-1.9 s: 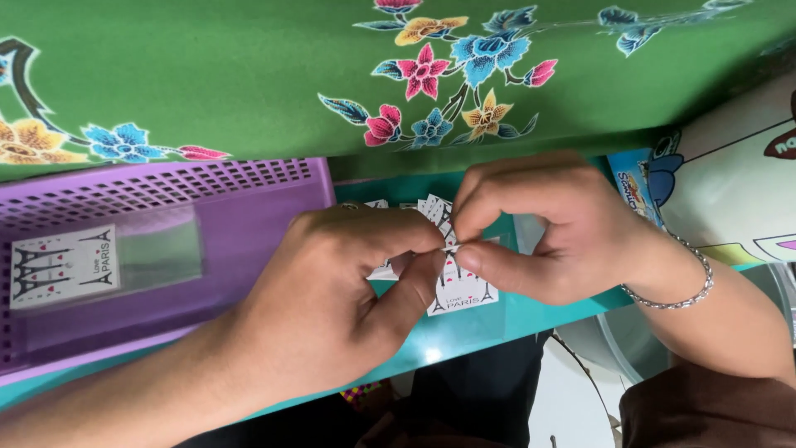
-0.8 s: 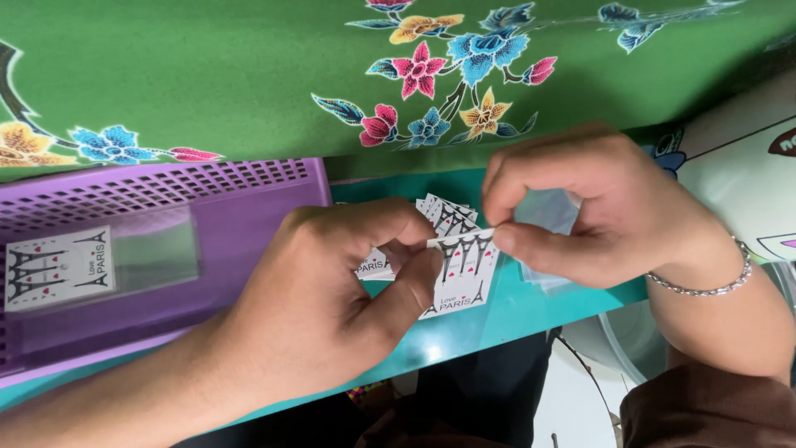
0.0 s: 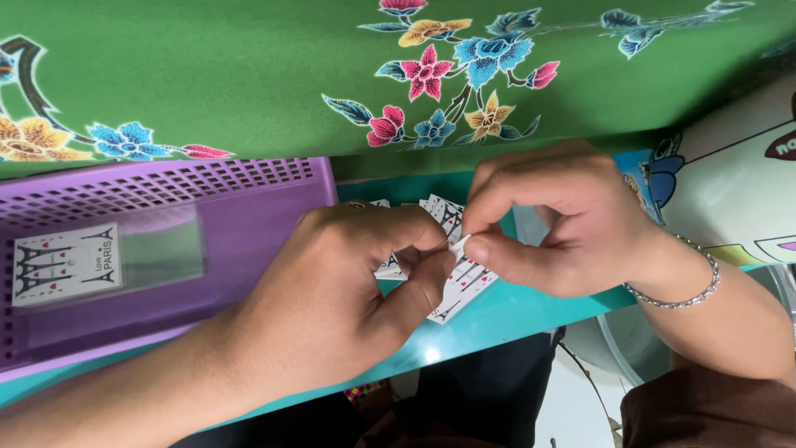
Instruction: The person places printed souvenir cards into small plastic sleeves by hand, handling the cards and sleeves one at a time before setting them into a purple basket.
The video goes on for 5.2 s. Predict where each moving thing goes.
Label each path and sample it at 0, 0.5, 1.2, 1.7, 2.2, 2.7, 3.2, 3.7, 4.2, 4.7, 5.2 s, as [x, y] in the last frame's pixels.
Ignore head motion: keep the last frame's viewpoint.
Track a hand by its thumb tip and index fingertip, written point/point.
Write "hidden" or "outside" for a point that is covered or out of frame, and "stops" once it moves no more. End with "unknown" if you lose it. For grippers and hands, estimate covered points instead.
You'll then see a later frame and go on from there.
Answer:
Paris card in clear plastic sleeve: [460, 283] [484, 265] [493, 250] [476, 256] [458, 275] [470, 277] [473, 270] [462, 277] [463, 266] [497, 213] [473, 226]
left hand: [444, 265]/[440, 281] [450, 271]/[433, 290] [442, 254]/[432, 262] [435, 234]/[428, 249] [446, 259]/[436, 269] [442, 255]/[428, 273] [438, 253]/[432, 266] [444, 256]/[434, 273] [444, 259]/[437, 269] [461, 269]/[448, 250] [425, 233]/[433, 251]
right hand: [462, 241]/[473, 241] [498, 221]/[513, 223] [523, 204]/[535, 203] [526, 228]/[513, 198] [452, 253]/[460, 251] [482, 254]/[506, 259] [514, 239]/[535, 245] [472, 255]/[480, 253] [469, 247]/[481, 244] [527, 194]/[529, 185] [503, 210]/[517, 212]

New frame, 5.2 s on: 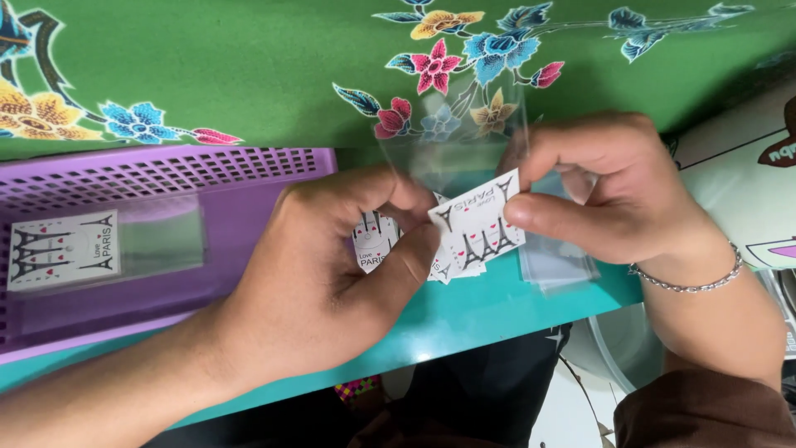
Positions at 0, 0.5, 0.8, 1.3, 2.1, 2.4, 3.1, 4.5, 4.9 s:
Paris card in clear plastic sleeve: [476, 220] [473, 235] [473, 241] [472, 247] [465, 273] [465, 268] [469, 262] [459, 279] [452, 277]
left hand: [430, 224]/[437, 243] [433, 237]/[433, 248] [433, 228]/[433, 248] [440, 228]/[437, 242] [442, 257]/[427, 275] [432, 252]/[423, 268] [434, 234]/[430, 255] [431, 268]/[429, 278] [429, 264]/[430, 263]
right hand: [505, 206]/[518, 209] [505, 214]/[511, 204] [501, 223]/[503, 207] [505, 212]/[516, 213] [464, 252]/[473, 244] [490, 239]/[493, 238] [513, 225]/[523, 228] [511, 228]/[507, 102] [494, 238]/[489, 220]

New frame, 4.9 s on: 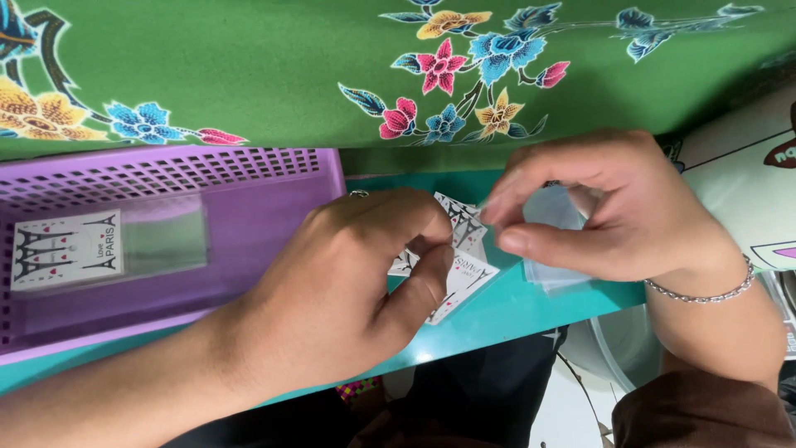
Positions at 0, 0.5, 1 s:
Paris card in clear plastic sleeve: [458, 277] [474, 262] [467, 268]
left hand: [434, 265]/[436, 264] [448, 263]/[440, 265] [433, 275]/[426, 282]
right hand: [500, 238]/[495, 220] [496, 244]/[513, 245] [504, 242]/[475, 159]

